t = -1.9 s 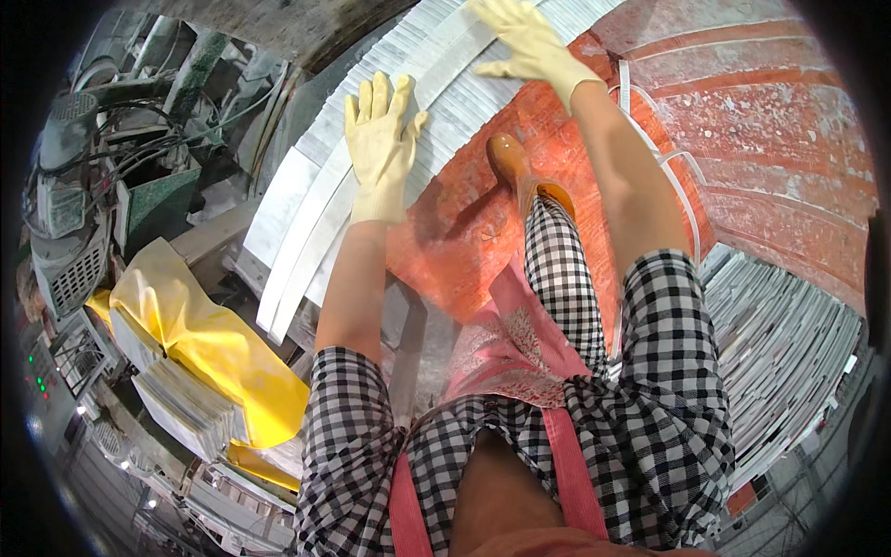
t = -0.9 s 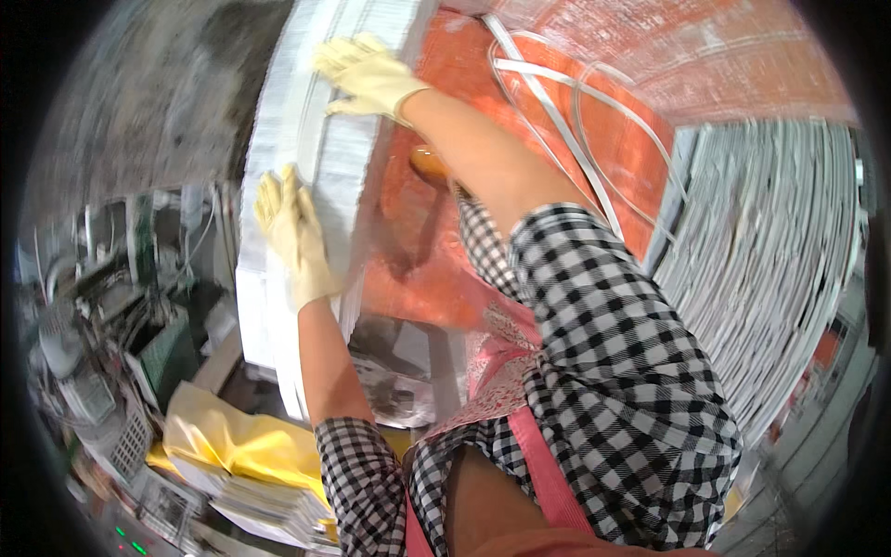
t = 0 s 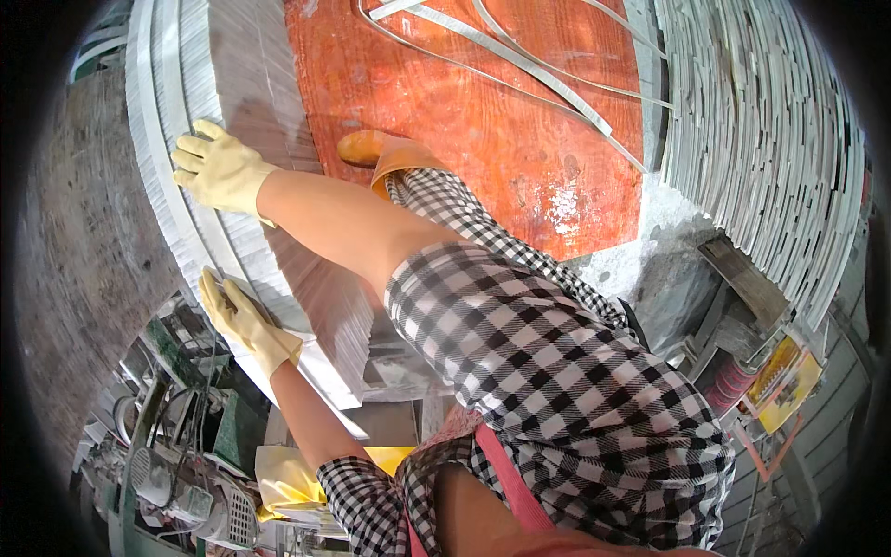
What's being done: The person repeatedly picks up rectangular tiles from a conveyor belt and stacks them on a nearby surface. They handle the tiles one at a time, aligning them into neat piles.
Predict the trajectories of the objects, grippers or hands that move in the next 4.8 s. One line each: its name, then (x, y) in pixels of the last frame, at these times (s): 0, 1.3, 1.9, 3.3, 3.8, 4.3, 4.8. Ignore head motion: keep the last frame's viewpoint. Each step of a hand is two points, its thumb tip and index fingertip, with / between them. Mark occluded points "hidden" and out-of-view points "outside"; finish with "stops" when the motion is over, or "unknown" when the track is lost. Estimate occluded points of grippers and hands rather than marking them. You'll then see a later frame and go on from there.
long white strap: (149, 118) (197, 217) (199, 199) (211, 201) stops
long white strap: (174, 111) (253, 222) (253, 216) (268, 205) stops
left hand: (224, 280)/(207, 268) (203, 280)/(195, 270) (211, 273)/(197, 266) (303, 329)/(272, 327) (324, 352)/(301, 363) (297, 349)/(280, 361) (303, 340)/(277, 343)
right hand: (198, 186)/(188, 175) (211, 197)/(193, 180) (215, 192)/(201, 171) (278, 129)/(256, 94) (568, 149)/(568, 145) (509, 110)/(512, 109) (442, 86)/(441, 74)

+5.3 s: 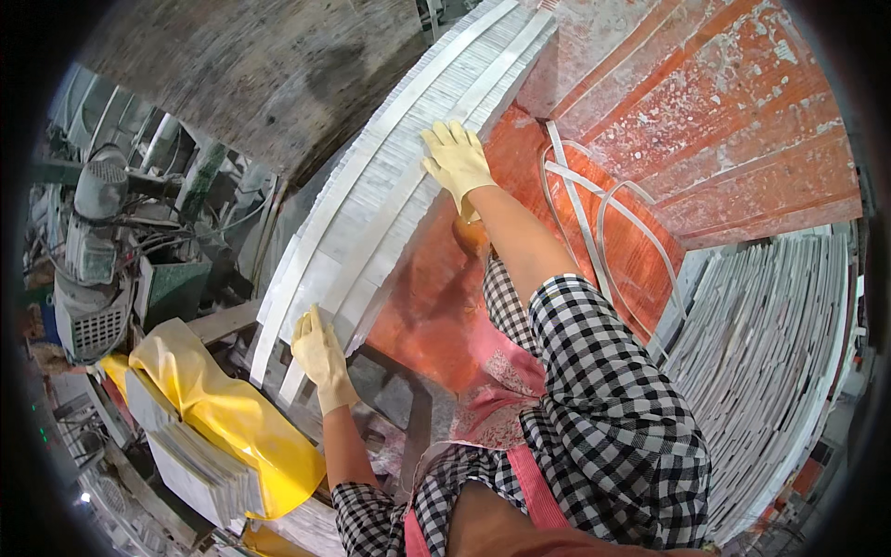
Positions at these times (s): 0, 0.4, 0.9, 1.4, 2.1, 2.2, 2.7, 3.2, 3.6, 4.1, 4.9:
long white strap: (406, 188) (406, 183) (350, 385) stops
square pale marble tile: hidden hidden hidden hidden outside outside outside outside outside (346, 529) (360, 536)
left hand: (327, 327)/(312, 306) (325, 325)/(310, 303) (363, 342)/(345, 327) (394, 370)/(384, 359) (417, 546)/(406, 542) outside outside outside outside outside outside/(354, 543)
right hand: (427, 159)/(426, 133) (426, 153)/(428, 128) (588, 337)/(591, 332) (604, 320)/(601, 326) (559, 344)/(554, 350) (545, 351)/(541, 352) outside outside outside outside outside

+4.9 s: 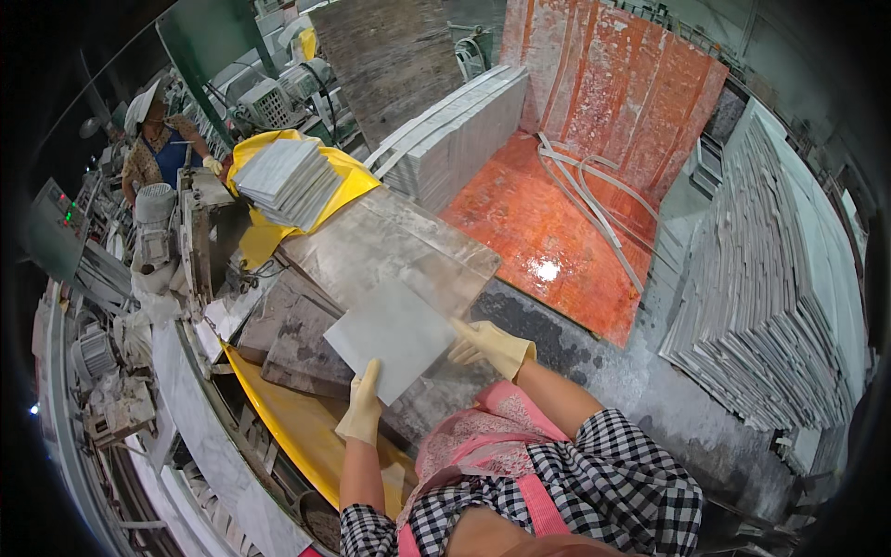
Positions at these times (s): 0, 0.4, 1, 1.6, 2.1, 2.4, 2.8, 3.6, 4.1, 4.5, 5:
square pale marble tile: (390, 338) (408, 323) (412, 319) stops
left hand: (373, 360)/(377, 351) (383, 349)/(378, 363) (384, 335)/(375, 332) (273, 415)/(265, 416) (282, 510)/(269, 519) (282, 511)/(269, 520) (285, 513)/(273, 522) (288, 518)/(275, 526) (291, 521)/(278, 529) stops
right hand: (454, 319)/(453, 345) (447, 309)/(453, 321) stops

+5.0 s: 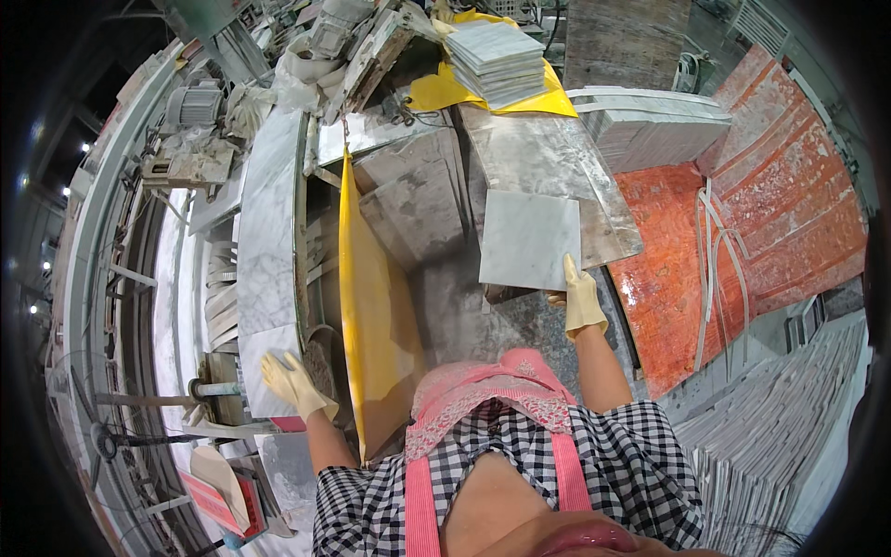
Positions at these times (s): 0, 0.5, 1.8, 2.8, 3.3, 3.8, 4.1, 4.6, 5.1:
square pale marble tile: (530, 241) (530, 238) (541, 238) (585, 222) hidden hidden hidden hidden hidden
square pale marble tile: (274, 370) (274, 377) (283, 390) (567, 237) (584, 242) (582, 242) (570, 241) (572, 244) hidden
square streaked marble tile: hidden hidden hidden hidden hidden hidden (278, 318) (390, 279) (540, 231)
left hand: (285, 354)/(266, 353) (289, 357)/(270, 356) (281, 412)/(291, 421) (498, 239)/(497, 232) (506, 230)/(480, 250) (434, 203)/(421, 222) (283, 288)/(283, 291) (300, 280)/(295, 280) (499, 231)/(479, 216)
right hand: (569, 255)/(558, 274) (570, 254)/(559, 271) (579, 257)/(565, 271) (585, 259)/(570, 265) (567, 269)/(567, 256) (572, 250)/(559, 264) (579, 252)/(578, 262) (578, 254)/(582, 262) (569, 242)/(556, 258)

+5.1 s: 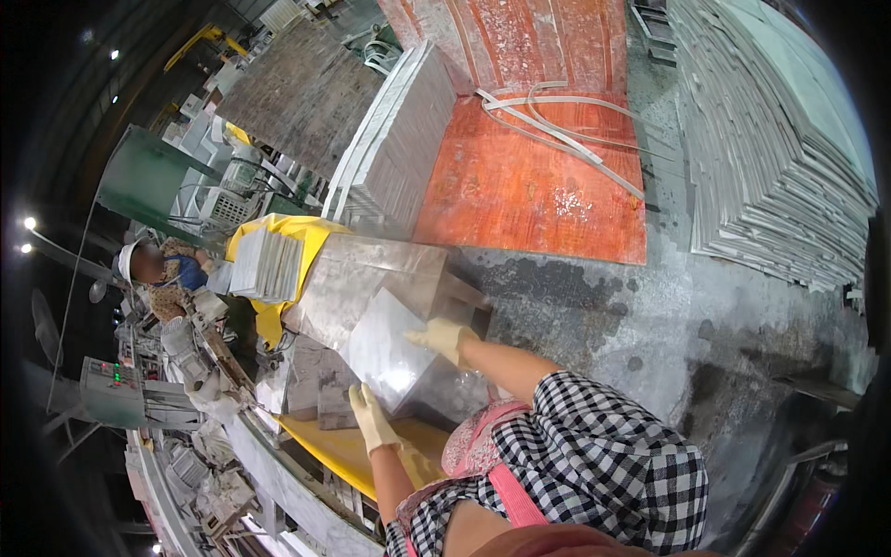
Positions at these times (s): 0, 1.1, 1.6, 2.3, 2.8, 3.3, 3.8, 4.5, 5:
left hand: (365, 387)/(356, 386) (375, 378)/(362, 390) (375, 378)/(363, 388) (373, 378)/(361, 388) (373, 379)/(361, 390) (373, 376)/(361, 386) (371, 377)/(358, 388) (371, 377)/(357, 390) (384, 372)/(367, 380)
right hand: (405, 334)/(424, 342) (398, 343)/(418, 349) (404, 335)/(421, 347) (426, 374)/(414, 344) (412, 360)/(414, 341) (415, 356)/(393, 341) (402, 348)/(410, 350) (401, 344)/(413, 351) (414, 339)/(430, 330)

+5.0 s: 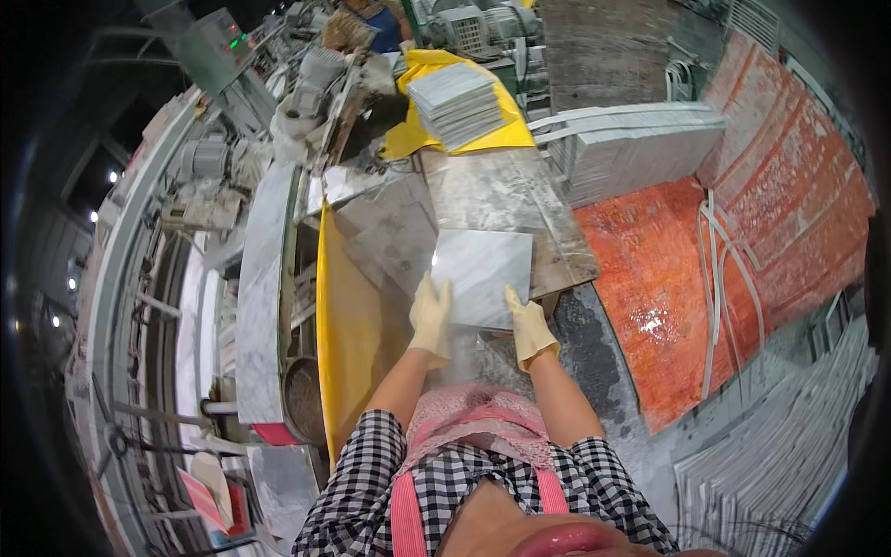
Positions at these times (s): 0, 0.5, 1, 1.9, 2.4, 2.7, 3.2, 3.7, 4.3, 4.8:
square streaked marble tile: (480, 278) (494, 279) (516, 279) (499, 278) (506, 278) (501, 279) (484, 278) (502, 273) hidden hidden
square veined marble tile: (260, 393) (260, 393) (262, 395) (267, 400) (266, 404) (270, 415) (264, 417) (405, 302) (492, 277) (495, 277)
left hand: (449, 283)/(427, 270) (258, 381)/(239, 381) (261, 410)/(247, 413) (261, 413)/(246, 415) (263, 418)/(257, 432) (270, 437)/(287, 439) (250, 443)/(257, 437) (363, 318)/(377, 314) (456, 271)/(453, 289) (450, 267)/(443, 278)
right hand: (502, 294)/(512, 298) (521, 289)/(538, 301) (547, 289)/(550, 301) (532, 285)/(539, 292) (533, 289)/(541, 297) (528, 290)/(540, 300) (516, 285)/(515, 295) (528, 284)/(511, 291) (531, 290)/(535, 289) (535, 283)/(538, 301)

